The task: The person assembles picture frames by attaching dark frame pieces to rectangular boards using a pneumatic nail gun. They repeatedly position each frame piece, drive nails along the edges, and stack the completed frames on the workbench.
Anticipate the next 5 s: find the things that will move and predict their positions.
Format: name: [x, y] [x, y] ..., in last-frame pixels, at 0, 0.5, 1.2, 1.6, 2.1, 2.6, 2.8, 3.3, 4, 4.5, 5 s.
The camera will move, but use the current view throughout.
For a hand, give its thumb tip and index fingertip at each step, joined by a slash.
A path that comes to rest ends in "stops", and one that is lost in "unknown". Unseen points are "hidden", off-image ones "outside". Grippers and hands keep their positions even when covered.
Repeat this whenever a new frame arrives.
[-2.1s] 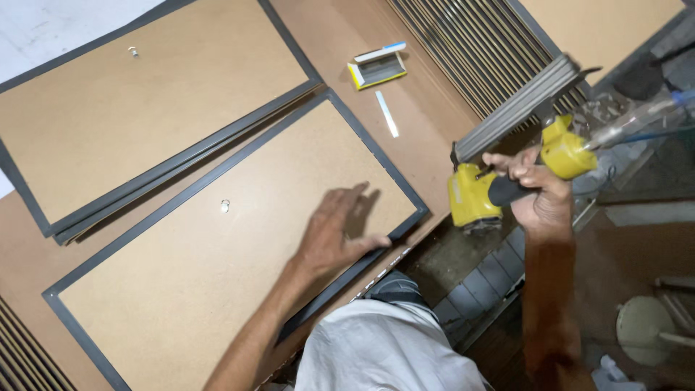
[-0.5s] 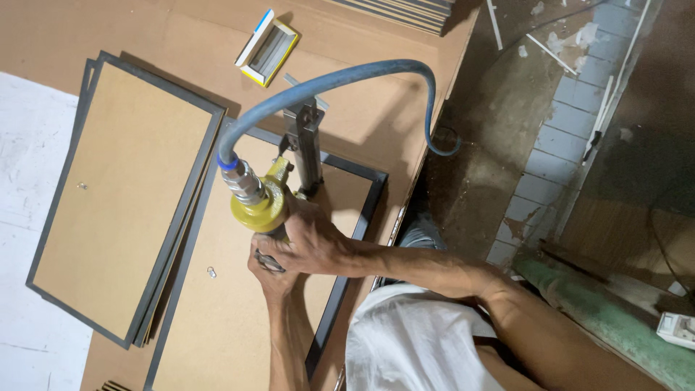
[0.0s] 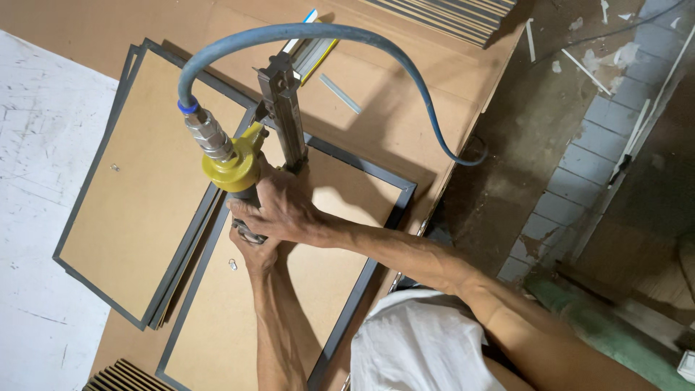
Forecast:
yellow pneumatic nail gun: [255, 168] [256, 166] [329, 143] [283, 128] [278, 129] [252, 197] [227, 231] [226, 242] [176, 320] [174, 322] [160, 334]
dark-edged picture frame with backing board: [288, 277] [288, 277] [186, 365] [191, 351] [186, 352] [159, 374] [152, 385] [181, 378] outside outside outside
left hand: [284, 224]/[261, 199] [284, 225]/[266, 204] [219, 282]/[194, 284] [228, 274]/[217, 283] [230, 275]/[221, 283] [217, 277]/[203, 285] [208, 279]/[195, 289] [213, 272]/[203, 280] [201, 297]/[199, 297] [201, 294]/[197, 294] outside
right hand: [230, 202]/[240, 164] [231, 207]/[237, 170] [329, 133]/[336, 130] [281, 125]/[289, 121] [275, 129]/[277, 115] [253, 203]/[264, 196] [227, 238]/[239, 230] [223, 248]/[231, 232] [176, 328]/[181, 318] [177, 333]/[175, 319] [178, 339]/[169, 334]

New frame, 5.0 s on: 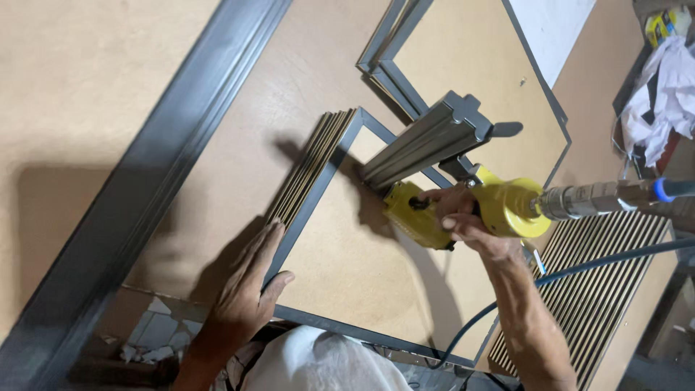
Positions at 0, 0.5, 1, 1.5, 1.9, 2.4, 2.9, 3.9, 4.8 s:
yellow pneumatic nail gun: [451, 190] [452, 168] [411, 244] [411, 255] [425, 356] [426, 358] [432, 362] [477, 372] [513, 377]
dark-edged picture frame with backing board: [380, 255] [377, 263] [376, 263] [383, 263] [370, 249] [368, 247] [368, 243] [362, 251] [424, 280]
left hand: [294, 274]/[276, 223] [283, 269]/[279, 234] [284, 262]/[279, 230] [286, 258]/[281, 224] [312, 303]/[321, 272] [323, 334]/[320, 276] [317, 326]/[319, 273] [366, 331]/[367, 294] [418, 362]/[414, 315]
right hand: [450, 223]/[463, 220] [446, 200]/[449, 198] [406, 285]/[421, 284] [408, 294]/[420, 287] [446, 387]/[433, 356] [445, 385]/[442, 373] outside/[447, 376] outside/[487, 381] outside

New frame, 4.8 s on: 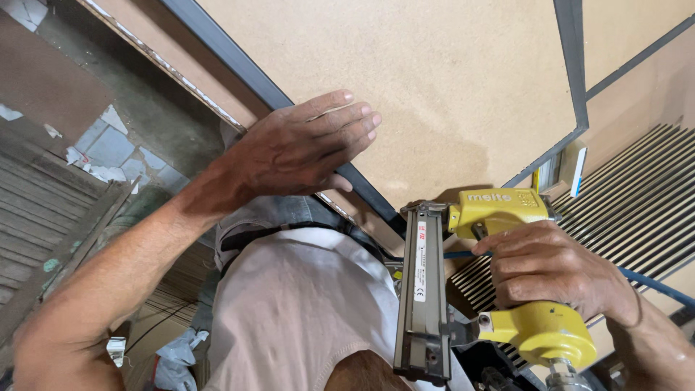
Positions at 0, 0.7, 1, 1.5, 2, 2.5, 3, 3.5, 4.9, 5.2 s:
yellow pneumatic nail gun: [489, 280] [495, 282] [466, 252] [435, 249] [437, 257] [493, 325] [451, 171] [451, 171] [541, 115] [544, 120]
dark-edged picture frame with backing board: [413, 60] outside outside outside outside outside stops
left hand: [354, 194]/[376, 129] [344, 187]/[362, 165] outside outside outside [379, 243]/[443, 197] [374, 138]/[426, 119] [372, 149]/[418, 117] [463, 90]/[488, 60] [463, 98]/[488, 72]
right hand: [506, 328]/[505, 307] [487, 290]/[494, 293] [463, 258]/[468, 261] [428, 246]/[429, 252] [421, 254]/[429, 258] [475, 332]/[490, 330] [462, 166]/[478, 176] [468, 178]/[476, 187] [558, 92]/[576, 116] [556, 97]/[574, 116]

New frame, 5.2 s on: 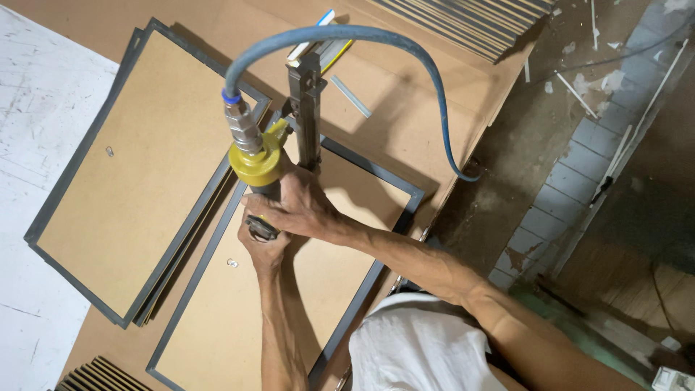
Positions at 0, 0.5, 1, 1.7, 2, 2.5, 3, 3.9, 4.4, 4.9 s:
yellow pneumatic nail gun: [271, 161] [356, 149] [313, 118] [301, 145] [255, 216] [252, 221] [220, 275] [193, 295] [189, 289] [149, 307]
left hand: [287, 225]/[271, 199] [215, 271]/[196, 270] [231, 259]/[217, 268] [229, 260]/[214, 268] [226, 253]/[213, 260] [231, 249]/[219, 253] [201, 293]/[191, 294] [199, 288]/[198, 288] [252, 348]/[215, 358] [268, 376]/[240, 377]
right hand: [250, 205]/[255, 167] [350, 151]/[357, 144] [316, 121]/[320, 116] [308, 150]/[309, 139] [257, 224]/[267, 212] [252, 228]/[257, 215] [224, 285]/[232, 274] [198, 304]/[203, 294] [210, 299]/[211, 292] [175, 308]/[170, 308]

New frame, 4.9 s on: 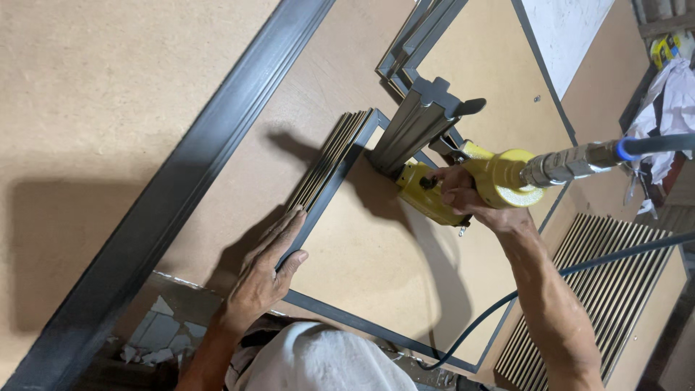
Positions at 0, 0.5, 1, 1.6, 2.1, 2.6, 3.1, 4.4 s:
yellow pneumatic nail gun: [456, 168] [450, 189] [419, 236] [435, 263] [445, 329] [513, 213] [501, 225] [442, 325]
left hand: [307, 253]/[301, 213] [307, 249]/[302, 211] [314, 239]/[314, 204] [315, 247]/[317, 221] [332, 306]/[339, 251] [344, 310]/[349, 252] [342, 310]/[347, 245] [353, 309]/[356, 248]
right hand: [450, 198]/[455, 197] [444, 220]/[451, 218] [414, 271]/[419, 274] [430, 293]/[440, 293] [461, 359]/[468, 340] [505, 233]/[512, 233] [505, 246]/[513, 244] [458, 347]/[456, 336]

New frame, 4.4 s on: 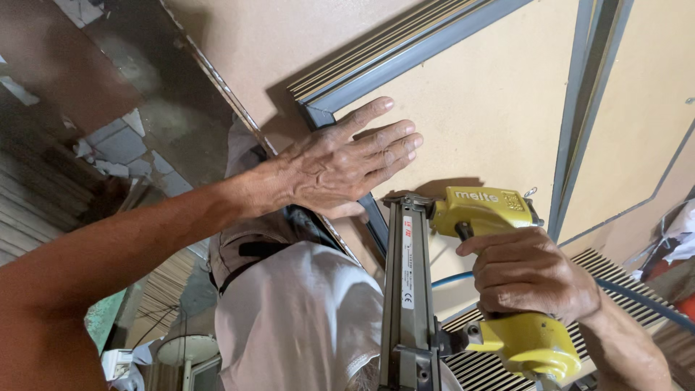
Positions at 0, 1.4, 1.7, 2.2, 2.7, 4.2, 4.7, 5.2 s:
yellow pneumatic nail gun: [476, 282] [480, 348] [479, 371] [480, 370] [470, 371] [402, 376] [406, 382] [417, 372]
silver strip of nails: hidden hidden hidden hidden hidden [454, 260] [466, 265] [474, 309]
left hand: [364, 220]/[411, 154] [388, 251]/[422, 218] [398, 286]/[431, 259] [407, 291]/[431, 256] [428, 352]/[452, 306] [478, 266]/[475, 262] [467, 259]/[469, 256] [463, 301]/[470, 297]
right hand: [486, 314]/[486, 301] [484, 382]/[487, 367] outside outside/[487, 385] outside/[476, 388] [396, 374]/[388, 381] [400, 377]/[395, 386] [404, 367]/[403, 375]

